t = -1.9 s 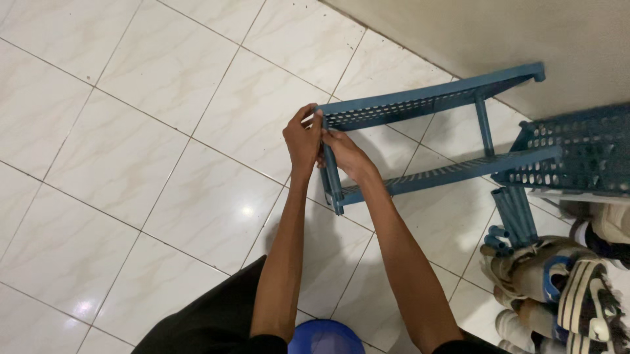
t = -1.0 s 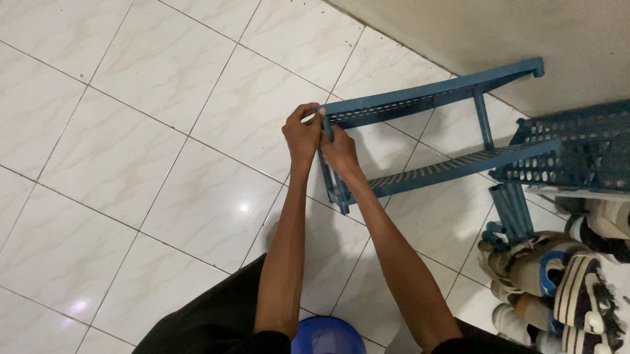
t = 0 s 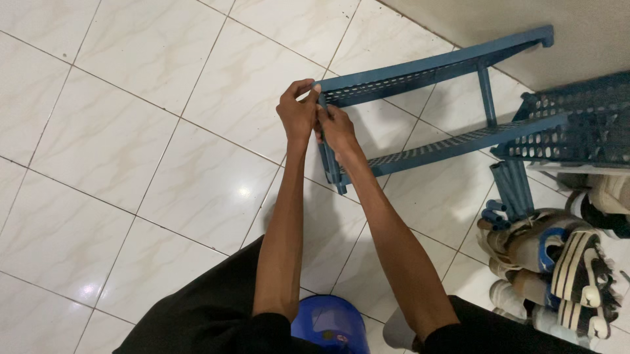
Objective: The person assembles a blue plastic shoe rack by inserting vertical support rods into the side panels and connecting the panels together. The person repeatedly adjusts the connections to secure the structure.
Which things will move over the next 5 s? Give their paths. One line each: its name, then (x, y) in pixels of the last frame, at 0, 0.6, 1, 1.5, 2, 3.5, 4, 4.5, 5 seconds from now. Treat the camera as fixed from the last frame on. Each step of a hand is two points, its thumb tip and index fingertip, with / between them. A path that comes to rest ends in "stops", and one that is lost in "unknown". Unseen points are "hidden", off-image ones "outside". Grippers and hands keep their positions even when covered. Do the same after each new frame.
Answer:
blue plastic two-shelf shoe rack: (431, 111) (432, 113) (427, 115) (418, 104) (418, 104) (418, 104) (418, 104) (431, 105) (419, 126)
blue plastic support rod: (330, 141) (329, 143) (356, 147) (477, 165) (550, 199) (538, 181) hidden hidden hidden
left hand: (317, 87)/(312, 84) (315, 87)/(310, 82) (319, 90)/(312, 84) (448, 128)/(449, 115) (524, 180)/(544, 166) (507, 170)/(518, 150) (497, 160)/(512, 144) (416, 152)/(428, 144) (392, 167)/(407, 158)
right hand: (319, 109)/(316, 123) (314, 119)/(316, 123) (344, 115)/(344, 123) (462, 146)/(474, 135) (531, 187)/(544, 177) (529, 166)/(535, 161) (522, 149)/(539, 135) (468, 149)/(480, 129) (490, 167)/(520, 150)

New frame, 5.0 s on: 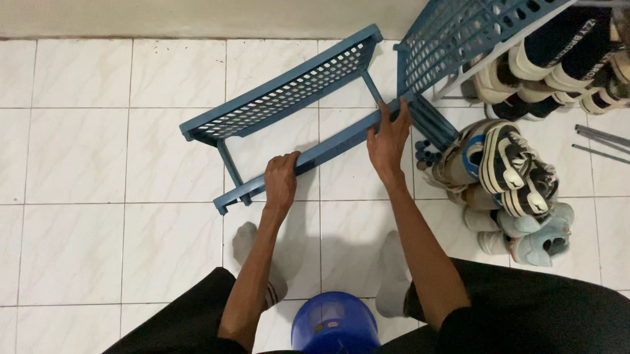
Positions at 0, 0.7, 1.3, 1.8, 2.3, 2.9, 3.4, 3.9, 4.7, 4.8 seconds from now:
blue plastic two-shelf shoe rack: (300, 123) (312, 125) (308, 137) (312, 139) (308, 151) (310, 129) (310, 136) (310, 150) (294, 147) (294, 148)
left hand: (289, 167)/(297, 153) (287, 171)/(298, 157) (283, 171)/(297, 160) (294, 151)/(301, 135) (330, 211)/(335, 181) (318, 170)/(325, 158) (318, 151)/(327, 138) (330, 165)/(334, 149) (311, 193)/(323, 181) (316, 193)/(322, 182)
right hand: (372, 127)/(383, 102) (418, 126)/(426, 108) (402, 156)/(414, 129) (387, 138)/(382, 129) (390, 121)/(377, 114) (349, 150)/(354, 132) (347, 155)/(346, 138) (348, 142)/(353, 127) (348, 132)/(351, 112) (352, 135)/(353, 116)

